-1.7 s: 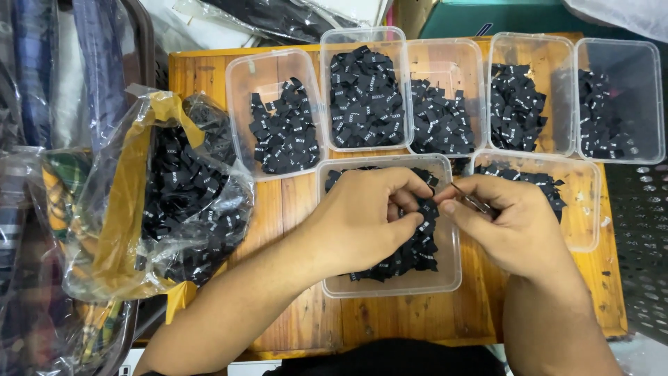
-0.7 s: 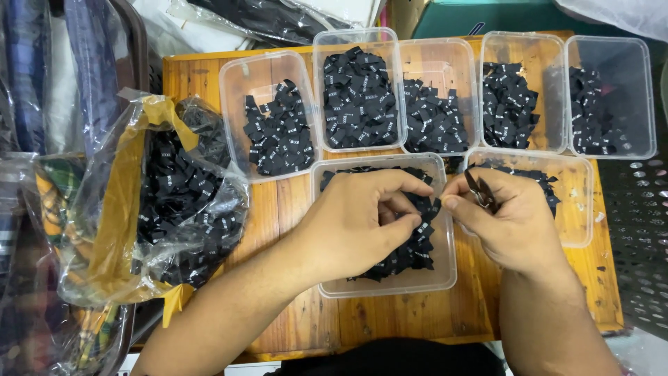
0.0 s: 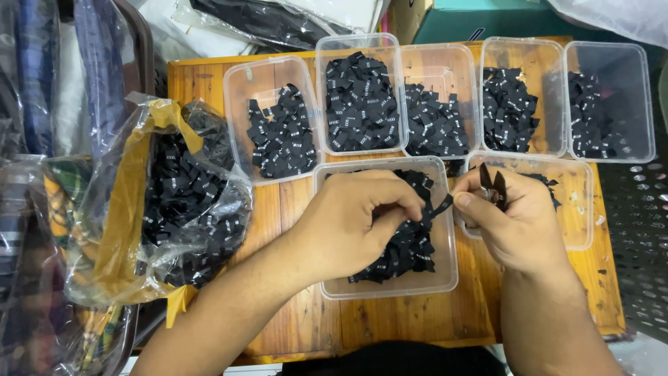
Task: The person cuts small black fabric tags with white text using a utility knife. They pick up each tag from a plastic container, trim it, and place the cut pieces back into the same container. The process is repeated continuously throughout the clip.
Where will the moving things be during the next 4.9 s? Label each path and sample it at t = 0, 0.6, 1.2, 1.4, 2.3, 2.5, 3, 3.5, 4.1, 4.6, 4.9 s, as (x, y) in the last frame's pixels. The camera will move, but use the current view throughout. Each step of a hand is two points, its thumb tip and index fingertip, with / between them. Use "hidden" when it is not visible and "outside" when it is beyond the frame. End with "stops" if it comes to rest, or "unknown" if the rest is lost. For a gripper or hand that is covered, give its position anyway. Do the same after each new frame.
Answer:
black thread snips: (493, 189) (485, 198) (490, 193) (491, 193) (491, 194) (488, 195) (484, 206) (458, 224) (504, 196) (561, 156) (571, 146)
black fabric tag: hidden hidden hidden hidden hidden hidden hidden (422, 214) (446, 199) hidden hidden
left hand: (402, 209)/(418, 219) (417, 218)/(426, 197) (264, 141)/(277, 133) (267, 148)/(279, 139) (335, 182)/(347, 198) (335, 181)/(349, 193) (365, 193)/(375, 189) (408, 208)/(407, 217) (399, 196)/(411, 202) (387, 187)/(402, 185) (381, 191)/(395, 189)
right hand: (458, 195)/(458, 202) (445, 200)/(445, 206) (455, 182)/(448, 167) (454, 182)/(449, 166) (454, 181)/(450, 172) (451, 185)/(449, 173) (443, 193)/(445, 175) (427, 218)/(425, 201) (452, 199)/(451, 195) (535, 138)/(534, 140) (552, 130)/(550, 122)

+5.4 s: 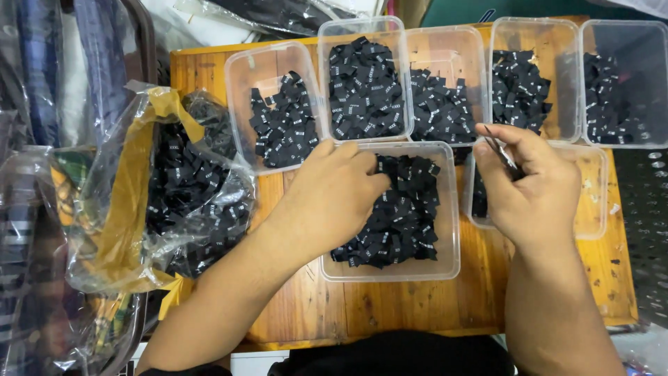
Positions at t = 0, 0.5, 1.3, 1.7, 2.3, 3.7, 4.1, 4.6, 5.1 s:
black thread snips: (504, 157) (483, 184) (427, 211) (440, 247) (432, 266) (430, 210) (467, 194) (584, 119) (543, 109)
black fabric tag: hidden hidden hidden hidden hidden (406, 189) (422, 178) hidden hidden
left hand: (364, 188)/(364, 200) (381, 202)/(403, 197) (384, 186)/(372, 200) (406, 194)/(416, 185) (394, 202)/(411, 178) (386, 209)/(388, 209) (393, 190)/(408, 174) (396, 188)/(408, 176) (401, 189)/(413, 179)
right hand: (484, 145)/(485, 127) (444, 187)/(445, 172) (429, 218)/(431, 201) (426, 211)/(426, 209) (413, 218)/(414, 222) (419, 204)/(412, 183) (444, 193)/(430, 173) (566, 122)/(556, 130) (524, 131)/(531, 113)

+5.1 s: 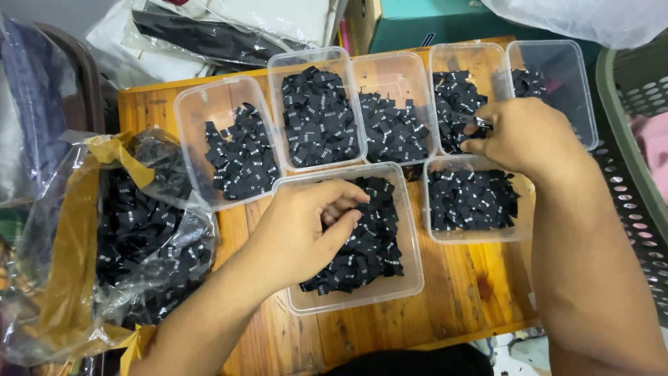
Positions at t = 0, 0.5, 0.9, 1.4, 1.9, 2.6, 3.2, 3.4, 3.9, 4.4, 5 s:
black thread snips: (483, 124) (478, 128) (491, 124) (499, 122) (529, 165) (445, 198) (410, 210) (409, 210) (411, 213) (434, 170) (411, 212)
black fabric tag: hidden hidden (473, 138) (472, 129) (473, 164) hidden hidden hidden hidden hidden hidden
black fabric tag: hidden hidden hidden hidden hidden hidden (373, 210) (374, 212) (378, 210) (400, 158) hidden
left hand: (356, 215)/(367, 205) (358, 215)/(368, 204) (357, 216)/(368, 208) (359, 218)/(372, 209) (363, 217)/(374, 210) (355, 216)/(371, 203) (357, 207)/(372, 204) (359, 209)/(372, 204) (367, 228)/(372, 208) (361, 211)/(374, 202) (357, 196)/(364, 201)
right hand: (470, 145)/(474, 128) (469, 140)/(480, 142) (473, 135)/(474, 134) (481, 137)/(468, 125) (478, 150)/(481, 155) (409, 203)/(406, 182) (382, 223)/(381, 198) (385, 224)/(383, 197) (387, 224)/(379, 195) (406, 173)/(401, 152) (386, 221)/(383, 213)

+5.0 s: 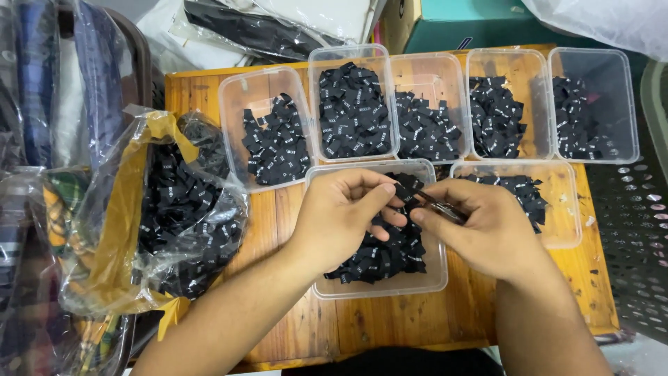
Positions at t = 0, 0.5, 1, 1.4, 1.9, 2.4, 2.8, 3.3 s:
black thread snips: (444, 208) (444, 212) (455, 197) (457, 207) (467, 190) (466, 189) (499, 182) outside
black fabric tag: (407, 192) (413, 202) (420, 208) (420, 223) (425, 199) (423, 202) (441, 185) (610, 138)
black fabric tag: hidden hidden hidden (391, 222) (401, 204) (398, 199) (410, 202) (414, 198)
left hand: (392, 187)/(398, 193) (414, 212)/(406, 214) (405, 205)/(410, 215) (386, 203)/(414, 194) (399, 207)/(418, 188) (402, 204)/(415, 190) (400, 198)/(417, 190) (402, 195)/(403, 193)
right hand: (418, 214)/(414, 206) (424, 219)/(427, 227) (436, 208)/(429, 206) (439, 218)/(438, 222) (446, 198)/(444, 199) (444, 202)/(440, 203) (467, 188)/(467, 186) (627, 133)/(629, 142)

